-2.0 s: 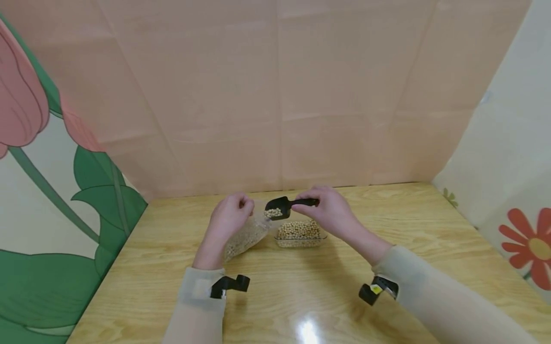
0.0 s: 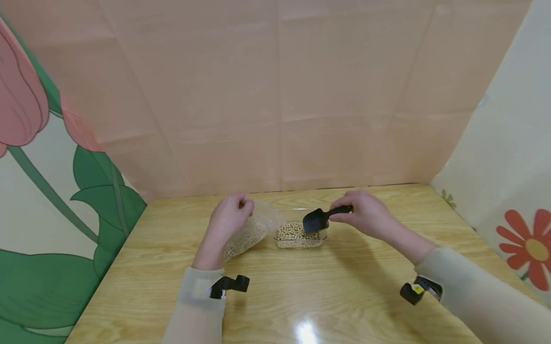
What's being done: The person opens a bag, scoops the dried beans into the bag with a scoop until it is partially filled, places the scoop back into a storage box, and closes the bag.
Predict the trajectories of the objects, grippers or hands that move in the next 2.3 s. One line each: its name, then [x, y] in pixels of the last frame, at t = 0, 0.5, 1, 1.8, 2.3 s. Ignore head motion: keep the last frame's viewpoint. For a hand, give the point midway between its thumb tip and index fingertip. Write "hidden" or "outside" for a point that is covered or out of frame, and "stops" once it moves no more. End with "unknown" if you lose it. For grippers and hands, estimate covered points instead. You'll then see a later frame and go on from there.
black plastic scoop: [320, 219] [318, 223] [315, 225] [301, 229] [299, 230]
right hand: [340, 217] [336, 220] [331, 222] [319, 229] [318, 228]

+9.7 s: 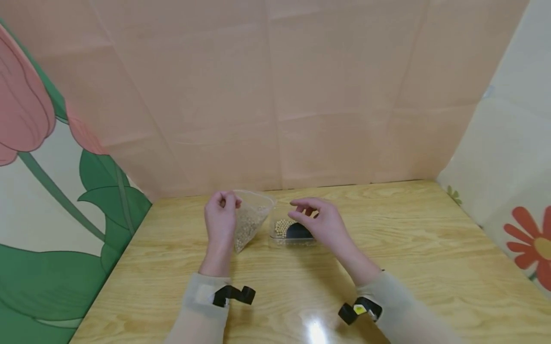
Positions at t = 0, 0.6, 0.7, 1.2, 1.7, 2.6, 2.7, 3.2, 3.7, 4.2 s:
right hand: [300, 209] [273, 210] [272, 210] [270, 217] [271, 215] [273, 213] [274, 212] [281, 207] [286, 199] [281, 199]

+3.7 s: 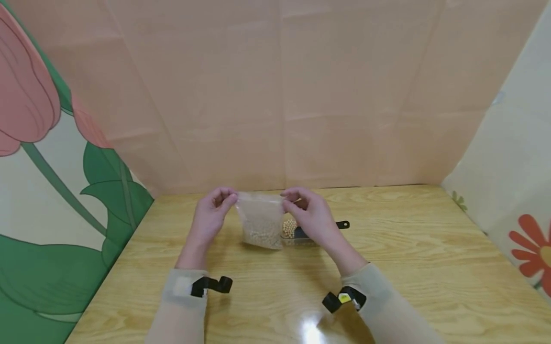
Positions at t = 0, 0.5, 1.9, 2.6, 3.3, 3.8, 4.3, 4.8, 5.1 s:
left hand: [247, 196] [247, 196] [249, 200] [255, 201] [260, 201] stops
right hand: [291, 199] [286, 199] [291, 199] [284, 199] [279, 196] [273, 197] [267, 199] [272, 197] [274, 198]

